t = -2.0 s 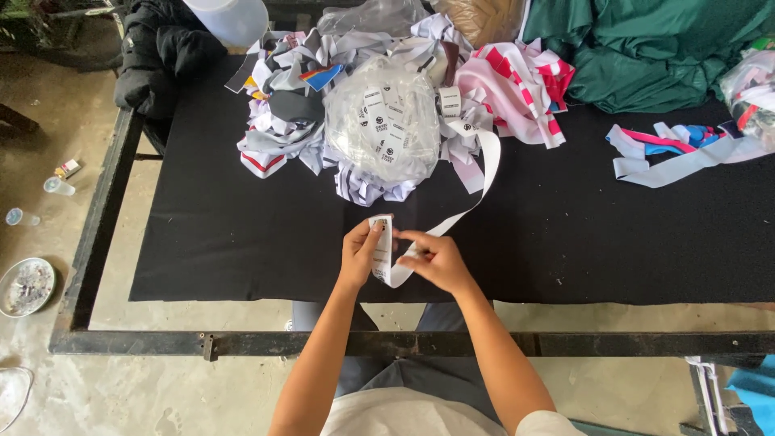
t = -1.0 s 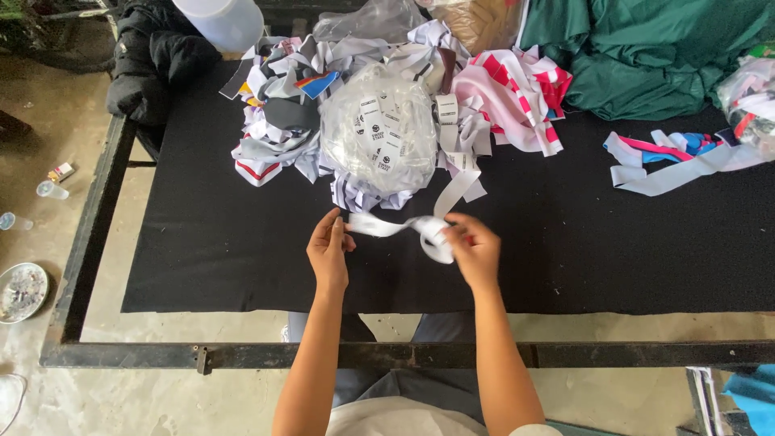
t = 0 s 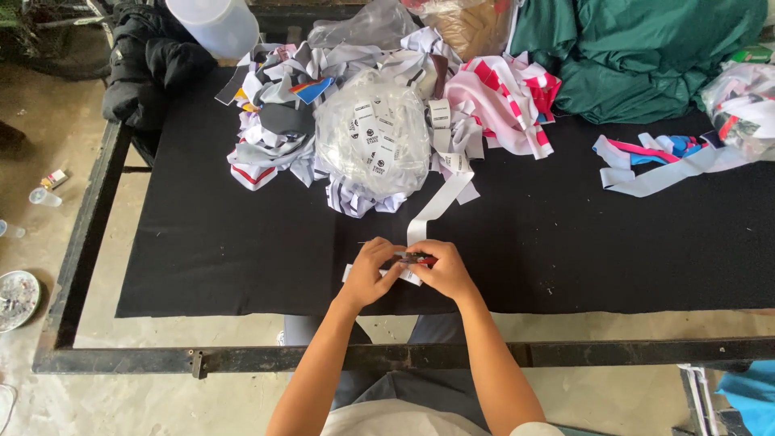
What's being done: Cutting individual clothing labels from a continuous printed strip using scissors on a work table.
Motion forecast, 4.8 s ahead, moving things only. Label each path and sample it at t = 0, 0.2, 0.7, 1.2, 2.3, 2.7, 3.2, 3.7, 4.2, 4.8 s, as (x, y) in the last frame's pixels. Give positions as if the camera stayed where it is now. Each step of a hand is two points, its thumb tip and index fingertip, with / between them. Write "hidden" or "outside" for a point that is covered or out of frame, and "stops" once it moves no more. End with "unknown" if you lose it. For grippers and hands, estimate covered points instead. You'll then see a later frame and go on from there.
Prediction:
white printed label strip: (424, 220) (426, 223) (414, 218) (412, 215) (404, 217) stops
red and black thread snips: (415, 258) (419, 256) (415, 249) (424, 247) (420, 232) (418, 244) (409, 236) (422, 240) (413, 246) (410, 248)
left hand: (405, 262)/(408, 256) (408, 264)/(402, 269) (367, 233)/(372, 241) (396, 252)/(390, 230) (361, 235)/(353, 214) (393, 253)/(391, 231) (387, 245)/(379, 229) (383, 245)/(379, 227) (398, 255)/(396, 234) (400, 256)/(397, 234)
right hand: (405, 267)/(402, 252) (409, 261)/(408, 251) (410, 247)/(400, 232) (413, 245)/(405, 228) (420, 242)/(420, 244) (395, 256)/(404, 258) (412, 249)/(406, 237) (425, 239)/(413, 233) (415, 238)/(412, 249) (411, 239)/(410, 251)

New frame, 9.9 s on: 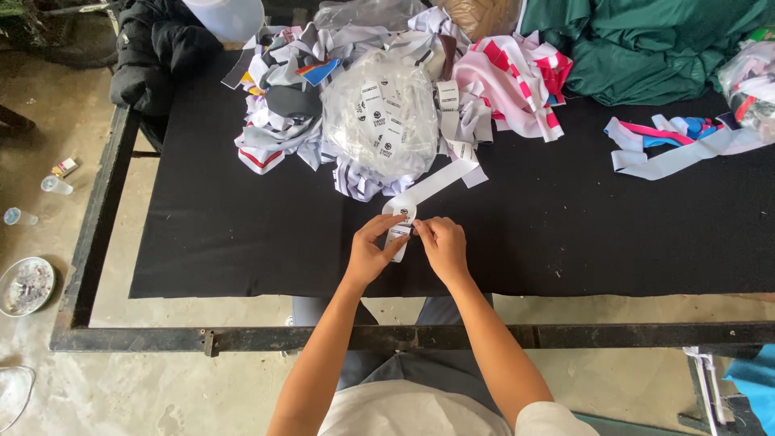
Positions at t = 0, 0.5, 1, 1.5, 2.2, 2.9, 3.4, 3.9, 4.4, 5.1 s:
right hand: (414, 222)/(416, 234) (413, 222)/(416, 234) (413, 222)/(418, 235) (413, 222)/(416, 234) (412, 222)/(418, 235) (416, 219)/(417, 234) (414, 221)/(417, 235) (412, 222)/(418, 234) (412, 222)/(417, 234) (406, 235)/(406, 220)

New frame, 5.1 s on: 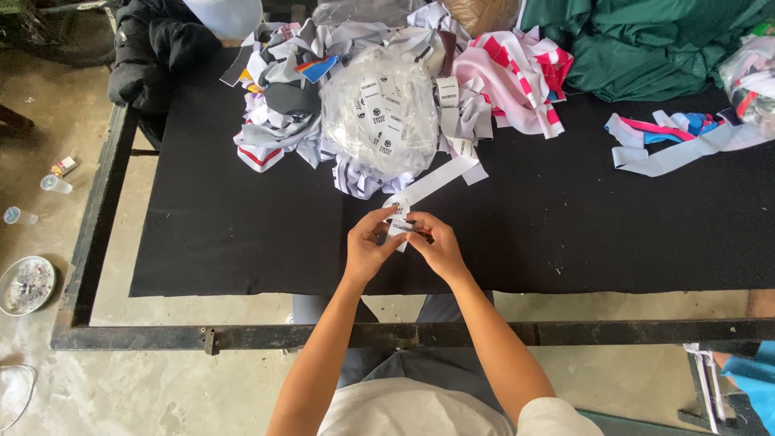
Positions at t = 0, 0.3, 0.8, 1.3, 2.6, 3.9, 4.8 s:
red and black thread snips: (415, 228) (427, 229) (433, 221) (444, 115) (428, 218) (417, 241) (427, 219)
single white clothing label: (400, 228) (399, 231) (405, 229) (409, 121) (378, 126) stops
left hand: (406, 237)/(394, 207) (406, 236)/(393, 207) (414, 237)/(410, 229) (410, 235)/(412, 228) (390, 242)/(399, 202) (408, 242)/(408, 220) (412, 235)/(408, 240)
right hand: (406, 233)/(406, 218) (406, 229)/(407, 230) (412, 220)/(412, 220) (420, 102)/(426, 102) (409, 214)/(407, 213) (409, 243)/(407, 246) (416, 221)/(418, 228)

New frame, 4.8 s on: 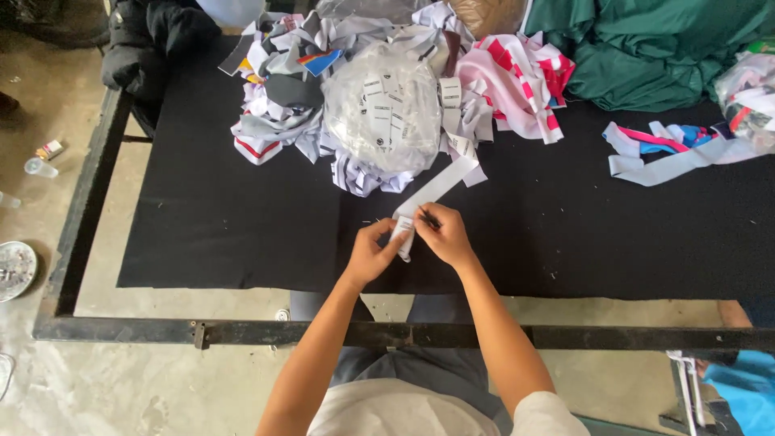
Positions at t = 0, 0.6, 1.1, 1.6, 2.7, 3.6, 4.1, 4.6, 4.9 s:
red and black thread snips: (427, 218) (430, 230) (411, 229) (413, 229) (410, 228) (418, 222) (411, 236) (422, 232) (441, 224)
left hand: (412, 234)/(407, 239) (404, 235)/(402, 242) (398, 225)/(401, 229) (397, 226)/(403, 226) (400, 230)/(405, 229) (401, 233)/(406, 229) (389, 224)/(392, 222) (401, 231)/(402, 209) (409, 241)/(399, 203)
right hand: (416, 220)/(417, 226) (412, 228)/(410, 227) (415, 228)/(403, 227) (407, 231)/(401, 226) (406, 230)/(400, 228) (415, 224)/(408, 225) (392, 249)/(388, 217) (400, 234)/(406, 237) (418, 219)/(423, 222)

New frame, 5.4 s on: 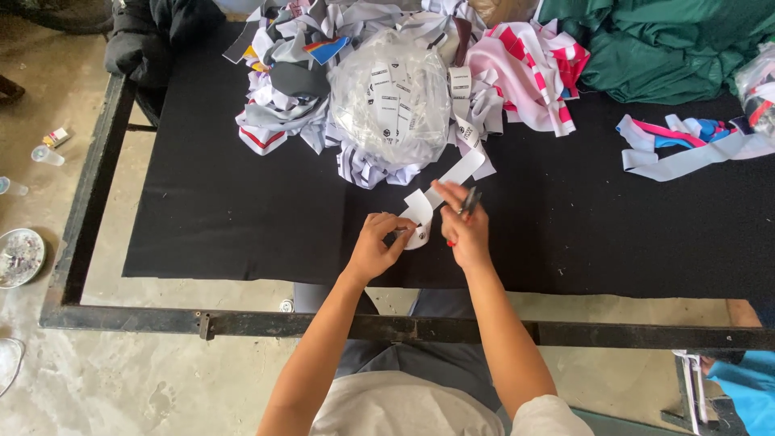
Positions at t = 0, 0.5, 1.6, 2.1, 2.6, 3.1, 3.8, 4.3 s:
white printed label strip: (421, 206) (415, 192) (458, 199) (423, 198) (422, 197) (456, 209) (473, 204) (453, 166)
red and black thread snips: (465, 208) (421, 220) (438, 227) (404, 250) (459, 212) (505, 187) (543, 163) (465, 195)
left hand: (413, 232)/(415, 230) (397, 229)/(406, 225) (413, 221)/(417, 215) (390, 204)/(416, 207) (406, 228)/(415, 208) (402, 234)/(430, 216) (398, 216)/(403, 222) (379, 203)/(383, 206)
right hand: (443, 207)/(447, 185) (408, 229)/(408, 201) (451, 211)/(430, 203) (404, 242)/(385, 236) (444, 200)/(449, 188) (485, 171)/(485, 167) (512, 149)/(523, 141) (454, 185)/(455, 172)

